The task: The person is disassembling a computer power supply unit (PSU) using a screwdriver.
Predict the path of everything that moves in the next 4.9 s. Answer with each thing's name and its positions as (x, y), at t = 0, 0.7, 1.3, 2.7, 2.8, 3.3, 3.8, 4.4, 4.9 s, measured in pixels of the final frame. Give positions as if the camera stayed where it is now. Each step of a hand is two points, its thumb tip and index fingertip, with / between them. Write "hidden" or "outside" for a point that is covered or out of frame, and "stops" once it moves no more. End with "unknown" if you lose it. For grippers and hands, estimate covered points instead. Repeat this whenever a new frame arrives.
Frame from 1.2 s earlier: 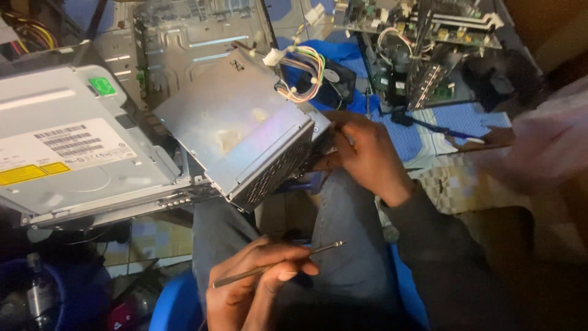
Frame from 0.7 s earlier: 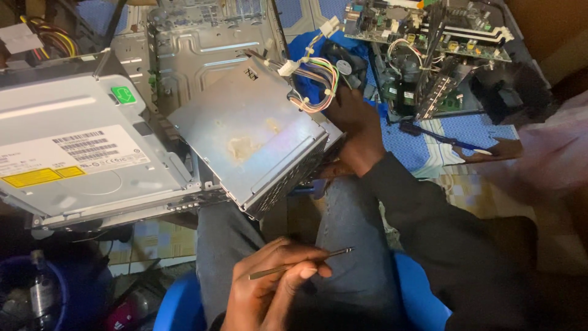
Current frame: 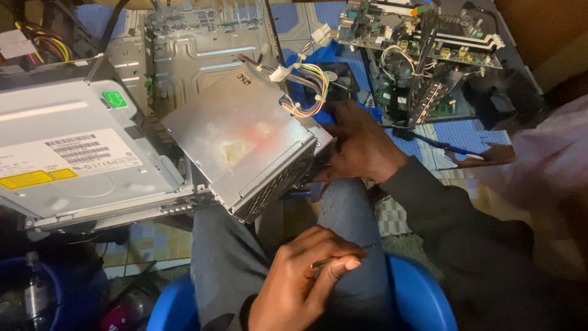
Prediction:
thin metal screwdriver: (338, 257) (326, 265) (316, 258) (331, 200) (328, 202) (328, 213) hidden hidden (371, 239)
blue cloth: (326, 78) (297, 106) (360, 101) (364, 208) (357, 211) (356, 258) (341, 251) (340, 247) (353, 278)
left hand: (354, 262)/(356, 254) (339, 271)/(344, 259) (339, 248)/(345, 234) (352, 210)/(354, 211) (348, 211)/(350, 212) (347, 223)/(337, 208) (360, 241)/(358, 204) (355, 255)/(344, 222) (372, 269)/(363, 257)
right hand: (309, 172)/(300, 121) (311, 146)/(291, 107) (378, 103)/(379, 80) (411, 208)/(371, 190) (389, 223)/(366, 195) (356, 232)/(351, 209) (372, 226)/(370, 208) (368, 242)/(370, 224) (372, 260)/(363, 237)

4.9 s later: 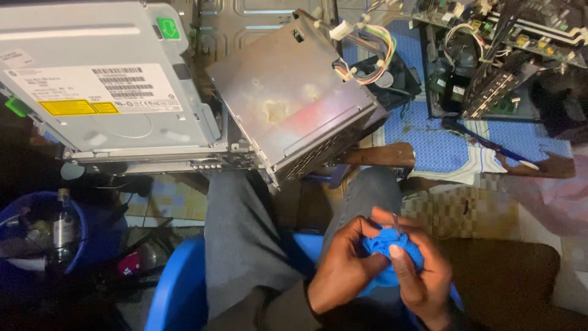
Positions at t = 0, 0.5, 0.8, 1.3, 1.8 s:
thin metal screwdriver: (396, 225) (394, 215) (385, 207) stops
blue cloth: (390, 252) (388, 242) (379, 233) (377, 228) (378, 227)
left hand: (391, 256)/(383, 243) (385, 250)/(378, 238) (380, 240)/(372, 225) (372, 237)/(370, 215) (371, 237)/(371, 215)
right hand: (395, 246)/(388, 222) (393, 241)/(385, 224) (383, 237)/(389, 212) (377, 234)/(385, 210) (380, 233)/(386, 210)

